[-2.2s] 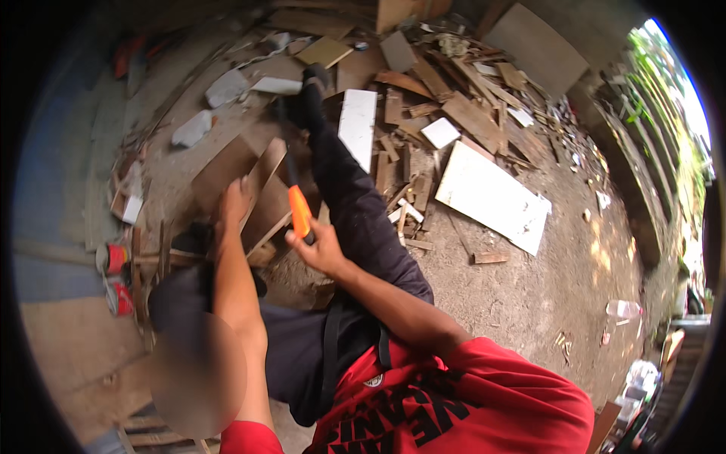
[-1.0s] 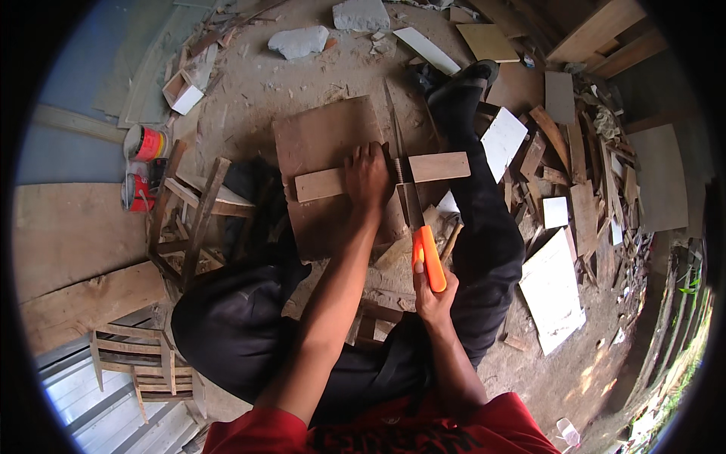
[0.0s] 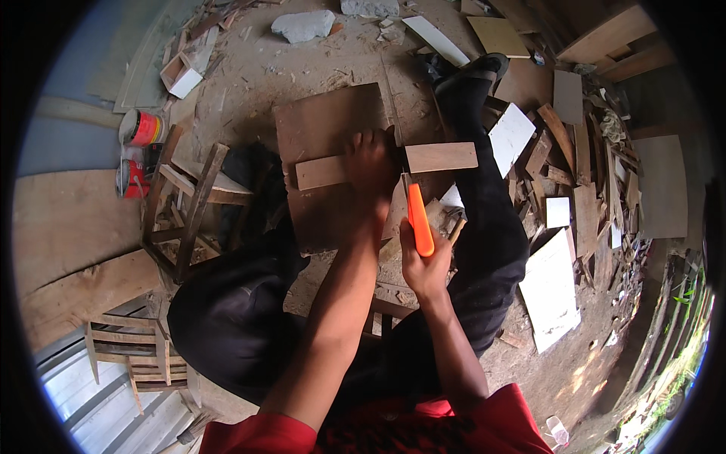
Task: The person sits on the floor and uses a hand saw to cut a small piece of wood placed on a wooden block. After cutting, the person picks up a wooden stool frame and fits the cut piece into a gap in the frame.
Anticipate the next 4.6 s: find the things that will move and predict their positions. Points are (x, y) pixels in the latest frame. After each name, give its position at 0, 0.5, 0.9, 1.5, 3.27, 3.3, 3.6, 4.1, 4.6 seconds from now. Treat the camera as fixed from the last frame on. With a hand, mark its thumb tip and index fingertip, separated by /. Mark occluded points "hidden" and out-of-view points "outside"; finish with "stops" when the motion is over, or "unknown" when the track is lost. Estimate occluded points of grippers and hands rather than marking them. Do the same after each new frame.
hand saw with orange handle: (408, 177) (415, 165) (418, 272) (414, 275) (409, 283) (409, 272) (401, 169) (420, 204) (423, 189)
left hand: (388, 134)/(383, 140) (389, 135)/(383, 142) (389, 131)/(380, 144) (383, 129)/(373, 142) (381, 135)/(374, 142) (384, 133)/(376, 141) (372, 140)/(367, 136) (374, 134)/(374, 133) (387, 144)/(380, 135)
right hand: (406, 224)/(407, 239) (415, 213)/(413, 226) (416, 337)/(419, 346) (413, 340)/(414, 346) (401, 327)/(403, 333) (401, 332)/(403, 338) (391, 212)/(393, 231) (418, 254)/(417, 270) (424, 238)/(425, 258)

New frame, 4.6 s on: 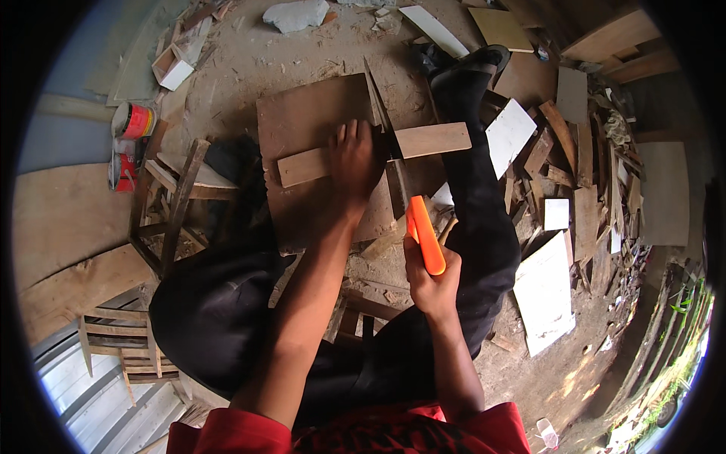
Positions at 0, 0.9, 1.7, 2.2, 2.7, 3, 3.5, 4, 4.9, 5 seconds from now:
hand saw with orange handle: (408, 190) (411, 254) (417, 246) (416, 283) (420, 261) (409, 161) (412, 228) (416, 264) (403, 159) (409, 205)
left hand: (374, 139)/(367, 130) (369, 135)/(364, 134) (378, 132)/(369, 131) (369, 134)/(363, 135) (370, 134)/(366, 130) (372, 134)/(371, 129) (364, 132)/(362, 127) (374, 129)/(366, 129) (372, 127)/(368, 121) (363, 120)/(359, 119)
right hand: (408, 243)/(409, 264) (407, 317)/(413, 328) (420, 310)/(420, 316) (417, 350)/(422, 359) (419, 331)/(421, 333) (406, 212)/(409, 229) (415, 292)/(419, 302) (417, 320)/(423, 331) (400, 214)/(404, 226) (409, 268)/(415, 282)

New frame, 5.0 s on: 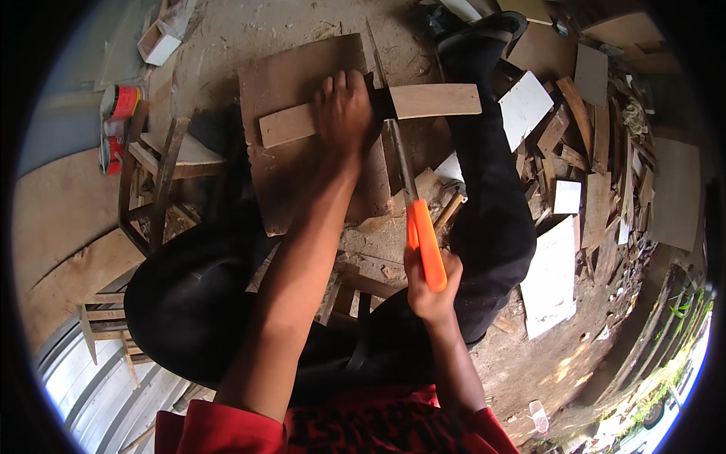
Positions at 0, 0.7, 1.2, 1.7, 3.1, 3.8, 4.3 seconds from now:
hand saw with orange handle: (408, 183) (408, 210) (399, 124) (398, 92) (404, 155) (411, 218) (404, 127)
left hand: (358, 85)/(354, 83) (371, 88)/(358, 85) (384, 93)/(366, 86) (383, 98)/(370, 88) (377, 91)/(367, 82) stops
right hand: (406, 254)/(411, 269) (399, 286)/(406, 295) (387, 186)/(393, 211) (393, 145)/(398, 170) (392, 222)/(395, 237) (401, 291)/(402, 298) (394, 192)/(397, 203)

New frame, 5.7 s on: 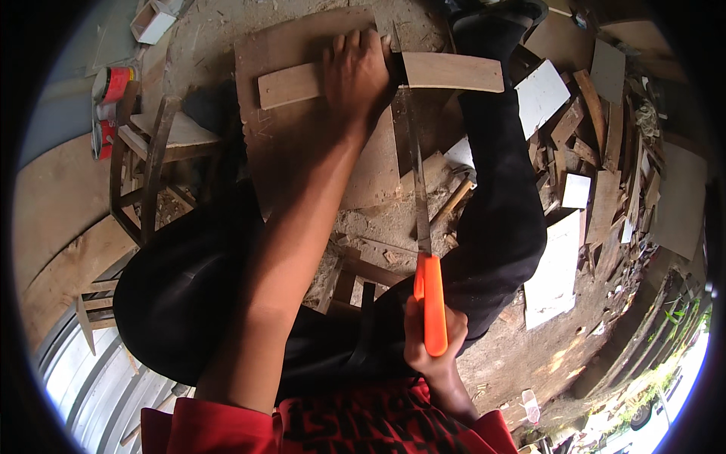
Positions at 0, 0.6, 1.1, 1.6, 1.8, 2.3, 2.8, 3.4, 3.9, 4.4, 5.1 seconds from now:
hand saw with orange handle: (422, 227) (425, 222) (412, 83) (417, 72) (421, 178) (417, 85) (419, 69) (424, 95) (423, 184) (431, 206) (421, 197)
right hand: (408, 306)/(410, 312) (412, 302)/(418, 311) (399, 155)/(401, 163) (405, 138)/(408, 155) (406, 259)/(409, 262) (410, 153)/(412, 172) (409, 136)/(413, 156) (414, 169)/(414, 182) (413, 261)/(415, 267) (419, 280)/(422, 292) (411, 274)/(416, 287)

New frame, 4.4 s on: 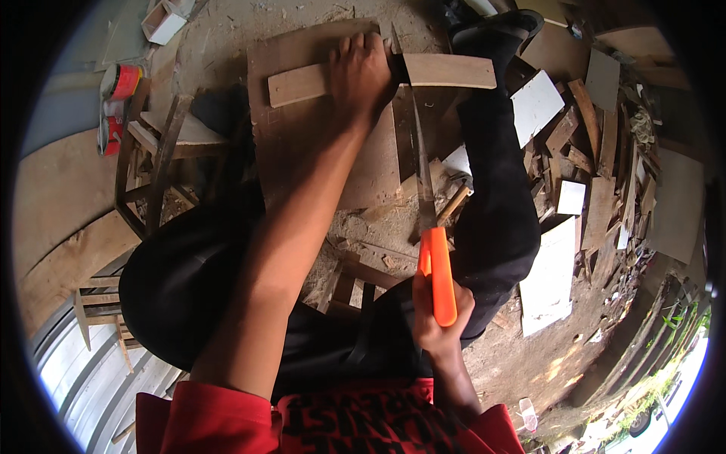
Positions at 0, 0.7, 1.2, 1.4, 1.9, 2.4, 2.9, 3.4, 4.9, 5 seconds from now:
hand saw with orange handle: (427, 205) (417, 198) (419, 192) (421, 139) (422, 223) (416, 203) (412, 136) (418, 103) (409, 230) (410, 237)
light wooden slat: (382, 73) (379, 80) (381, 80) (380, 78) (386, 80) (384, 82) (382, 81) (388, 84) (384, 95) (384, 95)
left hand: (382, 47)/(373, 49) (376, 58)/(368, 53) (381, 63)/(372, 57) (386, 63)/(377, 54) (392, 55)/(383, 54) (383, 61)/(378, 57) (383, 62)/(379, 57) (388, 68)/(384, 61) (386, 70)/(379, 67) (387, 70)/(380, 69)
right hand: (416, 275)/(418, 287) (408, 270)/(413, 283) (408, 259)/(410, 273) (416, 202)/(417, 225) (409, 288)/(410, 302) (399, 268)/(405, 281) (400, 198)/(402, 215) (406, 172)/(407, 189) (394, 285)/(397, 296) (396, 294)/(398, 305)

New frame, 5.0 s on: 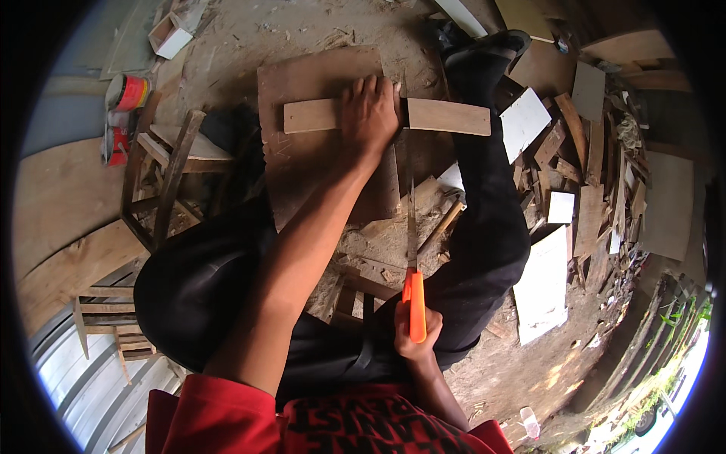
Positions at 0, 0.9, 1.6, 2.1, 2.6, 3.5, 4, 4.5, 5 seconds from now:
hand saw with orange handle: (412, 243) (422, 121) (418, 136) (419, 134) (421, 158) (416, 189) (415, 165) (420, 134) (417, 122)
right hand: (400, 296)/(402, 307) (408, 186)/(405, 195) (401, 203)/(399, 204) (404, 200)/(404, 213) (409, 219)/(408, 231) (403, 250)/(406, 264) (403, 231)/(406, 246) (406, 198)/(404, 209) (404, 185)/(404, 198)

